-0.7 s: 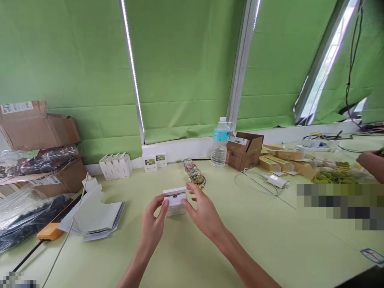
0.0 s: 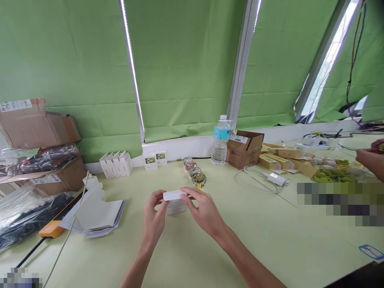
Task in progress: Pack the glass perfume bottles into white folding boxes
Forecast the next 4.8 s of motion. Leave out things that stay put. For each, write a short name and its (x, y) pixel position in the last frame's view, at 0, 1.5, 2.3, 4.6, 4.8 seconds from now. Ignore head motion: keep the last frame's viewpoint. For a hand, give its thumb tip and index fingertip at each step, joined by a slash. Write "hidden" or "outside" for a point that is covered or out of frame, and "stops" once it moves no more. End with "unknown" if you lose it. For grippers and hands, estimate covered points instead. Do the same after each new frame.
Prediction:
white folding box with amber picture: (175, 202) (176, 201) (177, 198) hidden (163, 160)
left hand: (170, 197)/(168, 194) (170, 200)/(170, 194) (171, 200)/(169, 192) (157, 194)/(159, 198) (158, 193)/(159, 199)
right hand: (185, 196)/(179, 190) (185, 197)/(179, 191) (181, 205)/(187, 185) unknown

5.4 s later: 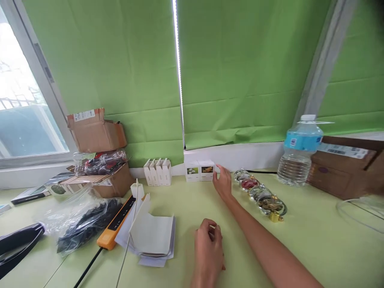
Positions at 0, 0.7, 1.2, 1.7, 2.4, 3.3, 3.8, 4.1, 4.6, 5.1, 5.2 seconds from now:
white folding box with printed text: (166, 172) (167, 172) (175, 178) (218, 215) (231, 227) (236, 229) stops
white cardboard insert: (151, 230) (151, 230) (151, 230) (151, 230) (151, 230) (151, 230) (150, 232) (152, 231) (152, 228) (160, 231) (161, 228)
left hand: (218, 226)/(219, 229) (210, 222)/(212, 223) (210, 222)/(214, 225) (223, 233)/(214, 218) (228, 246)/(224, 230) (184, 242)/(183, 234) (134, 234)/(134, 220) (137, 234)/(139, 222) (141, 235)/(145, 231) (142, 235)/(145, 230) (143, 235)/(145, 241)
right hand: (214, 173)/(215, 166) (163, 184)/(164, 177) (176, 190)/(172, 190) (226, 243)/(211, 224) (243, 259)/(253, 283) (247, 273)/outside (247, 274)/outside (248, 274)/outside (246, 273)/outside (247, 273)/outside (247, 273)/outside

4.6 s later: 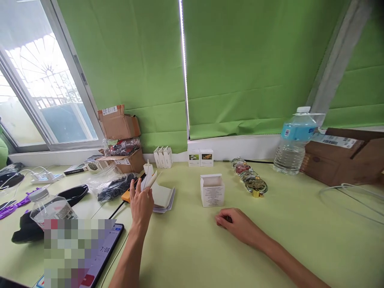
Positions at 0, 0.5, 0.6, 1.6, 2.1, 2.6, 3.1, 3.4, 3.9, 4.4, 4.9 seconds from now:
white folding box with printed text: (212, 190) (212, 190) (212, 190) (212, 190) (212, 190) (212, 190) (212, 190) (212, 190) (212, 190) (223, 208) (231, 215)
white cardboard insert: (157, 190) (161, 187) (163, 186) (201, 200) (209, 196) (212, 201) (214, 203) (215, 204) (242, 177) (241, 179) (235, 186)
right hand: (218, 219)/(223, 229) (218, 218)/(226, 229) (218, 218)/(226, 229) (221, 207)/(208, 208) (227, 204)/(211, 203) (228, 203)/(218, 203) (231, 204)/(220, 201) (229, 206)/(222, 203) (256, 181)/(248, 178) (258, 184)/(249, 178) (250, 190)/(241, 180)

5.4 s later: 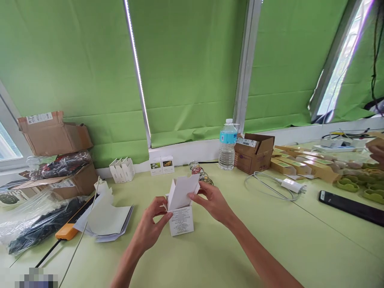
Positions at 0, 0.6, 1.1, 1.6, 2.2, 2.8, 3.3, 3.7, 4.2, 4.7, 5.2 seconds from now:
white folding box with printed text: (181, 220) (183, 220) (184, 221) (183, 221) (184, 221) (180, 220) (178, 214) (174, 205) (172, 204) (166, 198) (164, 196)
white cardboard insert: (183, 193) (184, 193) (185, 195) (184, 196) (183, 197) (178, 207) (176, 204) (172, 193) (171, 195) (164, 188) (162, 187)
left hand: (172, 212)/(170, 207) (174, 210)/(174, 210) (175, 210)/(174, 201) (173, 209)/(174, 201) (174, 209)/(175, 199) (176, 213)/(172, 199) (173, 215)/(171, 196) (167, 211)/(159, 188) (171, 218)/(167, 201) (166, 211)/(163, 201) (159, 201)/(148, 191)
right hand: (191, 194)/(186, 187) (192, 191)/(190, 185) (196, 190)/(190, 185) (195, 190)/(188, 189) (194, 194)/(188, 192) (188, 208)/(182, 211) (187, 210)/(180, 209) (188, 201)/(186, 185) (183, 219)/(180, 209) (192, 206)/(189, 200) (214, 188)/(213, 176)

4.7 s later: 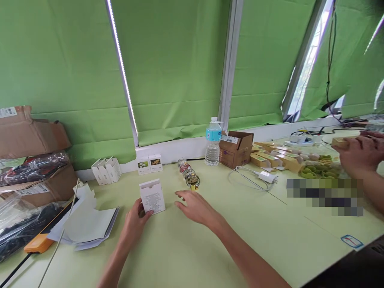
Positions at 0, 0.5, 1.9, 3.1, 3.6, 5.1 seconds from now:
round glass perfume bottle: (193, 180) (193, 180) (178, 205) (167, 213) (166, 214) (163, 215)
left hand: (152, 210)/(150, 200) (145, 200)/(134, 191) (167, 219)/(165, 208) (166, 218)/(166, 210) stops
right hand: (178, 203)/(175, 197) (200, 183)/(200, 172) (187, 206)/(180, 203) (187, 198)/(186, 199) (167, 202)/(165, 203) (169, 204)/(166, 204)

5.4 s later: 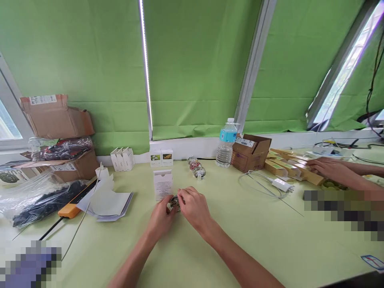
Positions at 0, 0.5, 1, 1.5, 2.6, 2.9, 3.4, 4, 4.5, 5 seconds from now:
gold bottle cap: hidden hidden hidden hidden (189, 187) (182, 187) (180, 190) (180, 193) (180, 195) (181, 196)
left hand: (176, 207)/(178, 201) (173, 211)/(177, 199) (176, 208)/(178, 201) (176, 207)/(178, 200) (177, 207)/(177, 200) (177, 207)/(178, 200) (177, 208)/(178, 199) (177, 207)/(179, 201) (157, 186)/(153, 180) (160, 187)/(159, 182)
right hand: (181, 195)/(179, 200) (181, 200)/(178, 200) (180, 195)/(180, 199) (180, 194)/(180, 195) (190, 185)/(188, 179) (183, 190)/(179, 185) (180, 192)/(177, 194) (180, 199)/(180, 185) (184, 207)/(184, 206) (185, 208)/(186, 207)

